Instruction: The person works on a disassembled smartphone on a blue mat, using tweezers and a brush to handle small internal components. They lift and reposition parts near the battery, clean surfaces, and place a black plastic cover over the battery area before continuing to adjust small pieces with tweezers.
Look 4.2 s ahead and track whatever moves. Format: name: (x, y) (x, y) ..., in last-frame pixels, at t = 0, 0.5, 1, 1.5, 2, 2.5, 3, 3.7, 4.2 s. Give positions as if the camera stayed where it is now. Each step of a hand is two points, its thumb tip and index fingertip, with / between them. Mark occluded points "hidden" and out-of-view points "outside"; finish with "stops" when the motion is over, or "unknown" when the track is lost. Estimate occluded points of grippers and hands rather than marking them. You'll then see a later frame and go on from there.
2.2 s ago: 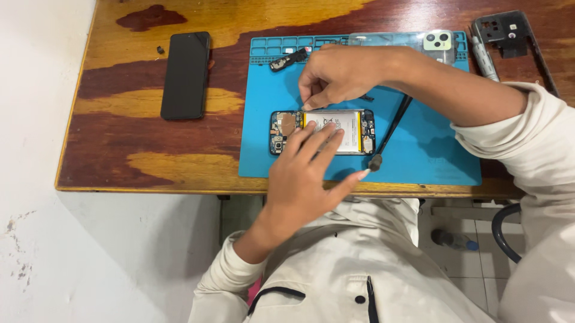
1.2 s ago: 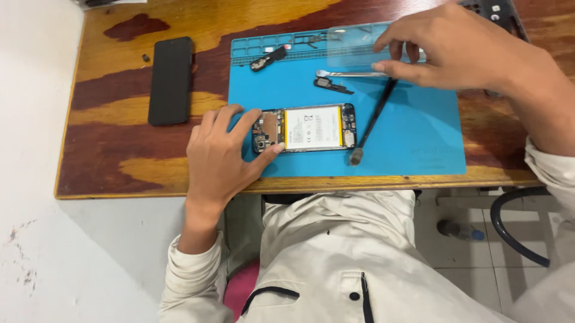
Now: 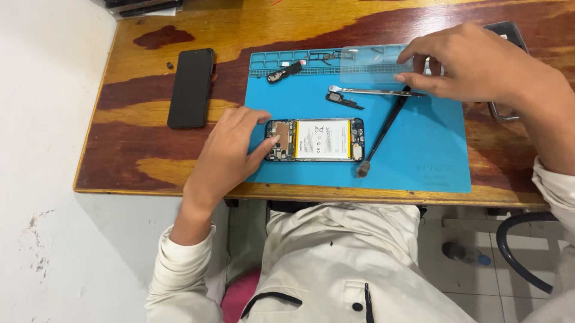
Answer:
metal pry tool: (377, 92) (377, 92) (377, 92) (377, 92) (377, 92) (377, 92) (384, 94) (419, 43) (430, 99)
black cover piece with metal plate: (284, 73) (284, 73) (284, 73) (284, 73) (284, 73) (284, 73) (284, 73) (296, 65) (294, 77)
left hand: (275, 141)/(269, 120) (276, 141)/(270, 122) (276, 141)/(272, 124) (277, 142)/(273, 124) (277, 140)/(272, 117) (284, 155)/(273, 119) (296, 166)/(303, 105) (295, 70)/(293, 62) (314, 104)/(311, 72)
right hand: (404, 81)/(406, 59) (406, 83)/(408, 63) (407, 83)/(410, 61) (408, 81)/(411, 60) (409, 80)/(411, 58) (410, 85)/(412, 64) (402, 104)/(400, 92) (446, 28)/(450, 21) (426, 57)/(447, 72)

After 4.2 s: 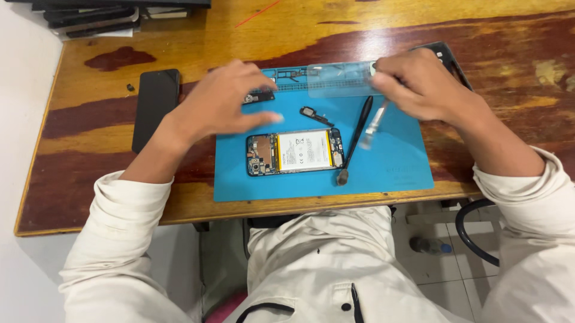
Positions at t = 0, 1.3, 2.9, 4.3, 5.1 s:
metal pry tool: (381, 111) (352, 100) (340, 105) stops
black loudspeaker module: (316, 116) (305, 117) (371, 66) (327, 155) (328, 155)
left hand: (278, 121)/(273, 91) (289, 115)/(289, 107) (222, 76)/(237, 55) (306, 201)/(321, 171) (305, 201)/(324, 175)
right hand: (373, 76)/(392, 87) (359, 106)/(362, 96) (386, 55)/(384, 50) (335, 123)/(328, 116) (339, 116)/(338, 110)

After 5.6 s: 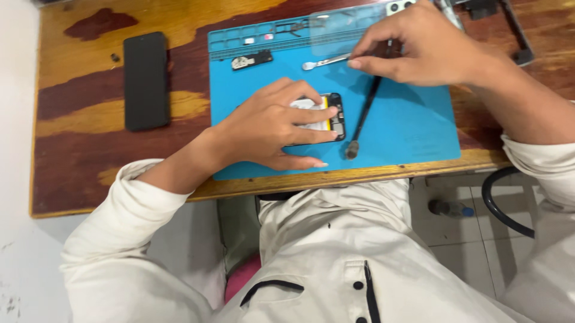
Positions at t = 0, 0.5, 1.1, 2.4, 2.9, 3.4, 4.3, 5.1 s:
black cleaning brush: (368, 106) (368, 106) (368, 106) (368, 106) (368, 106) (377, 69) (392, 52) (337, 85)
left hand: (319, 167)/(336, 137) (300, 134)/(303, 97) (319, 168)/(330, 110) (320, 185)/(340, 127) (259, 109)/(246, 73) (256, 82)/(242, 58) (330, 187)/(336, 127) (383, 194)/(337, 125)
right hand: (358, 67)/(356, 58) (361, 134)/(343, 105) (365, 163)/(350, 135) (365, 159)/(351, 134) (398, 96)/(375, 79) (402, 52)/(404, 59) (407, 50)/(423, 43) (351, 86)/(367, 84)

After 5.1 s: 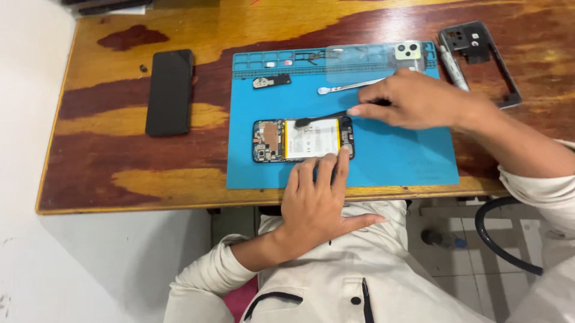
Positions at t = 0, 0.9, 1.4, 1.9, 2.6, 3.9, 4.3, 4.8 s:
black cleaning brush: (349, 113) (305, 118) (309, 109) (305, 113) (310, 115) (316, 116) (319, 109) (375, 105)
left hand: (384, 219)/(343, 150) (379, 221)/(351, 153) (376, 224)/(350, 152) (377, 203)/(347, 148) stops
right hand: (357, 115)/(371, 115) (317, 115)/(323, 106) (320, 113)/(335, 112) (317, 115)/(328, 110) (320, 116)/(340, 114) (329, 120)/(348, 116) (329, 112)/(351, 109) (390, 105)/(415, 102)

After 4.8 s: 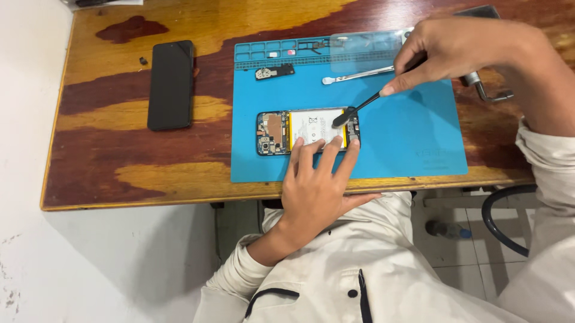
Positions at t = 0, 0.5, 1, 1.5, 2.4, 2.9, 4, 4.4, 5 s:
black cleaning brush: (379, 94) (391, 101) (395, 104) (395, 108) (371, 102) (318, 102) (414, 100) (412, 100) (409, 102)
left hand: (379, 195)/(354, 142) (369, 194)/(350, 145) (371, 194)/(347, 145) (371, 193)/(346, 147) (375, 195)/(350, 143) (379, 193)/(353, 143) (328, 165)/(343, 114) (336, 150)/(339, 114) (343, 149)/(337, 114)
right hand: (393, 94)/(420, 90) (395, 101)/(420, 98) (396, 102)/(421, 98) (398, 111)/(421, 107) (378, 104)/(400, 101) (325, 108)/(339, 100) (413, 99)/(415, 81) (412, 100)/(418, 79) (408, 101)/(411, 80)

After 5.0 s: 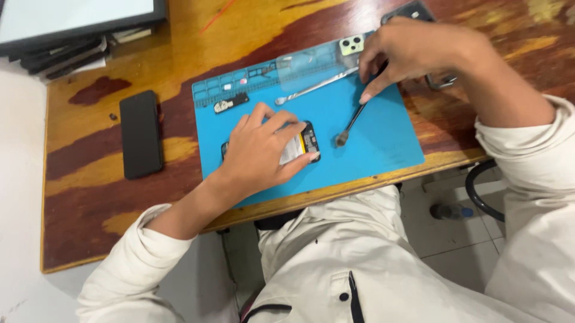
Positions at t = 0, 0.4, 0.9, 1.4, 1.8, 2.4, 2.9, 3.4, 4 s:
black cover piece with metal plate: (231, 102) (231, 102) (233, 102) (235, 103) (245, 110) (249, 109) (250, 113) (254, 107) (310, 55)
left hand: (313, 159)/(301, 129) (315, 157)/(302, 122) (282, 126)/(274, 97) (233, 120)/(230, 96) (239, 119)/(236, 97) (247, 112)/(245, 96) (251, 104)/(249, 98) (249, 94)/(247, 93) (245, 113)/(246, 102)
right hand: (368, 101)/(369, 80) (372, 106)/(370, 81) (372, 105)/(373, 80) (373, 105)/(373, 81) (366, 102)/(360, 66) (256, 120)/(254, 95) (248, 111)/(254, 107) (259, 104)/(263, 98) (314, 48)/(312, 42)

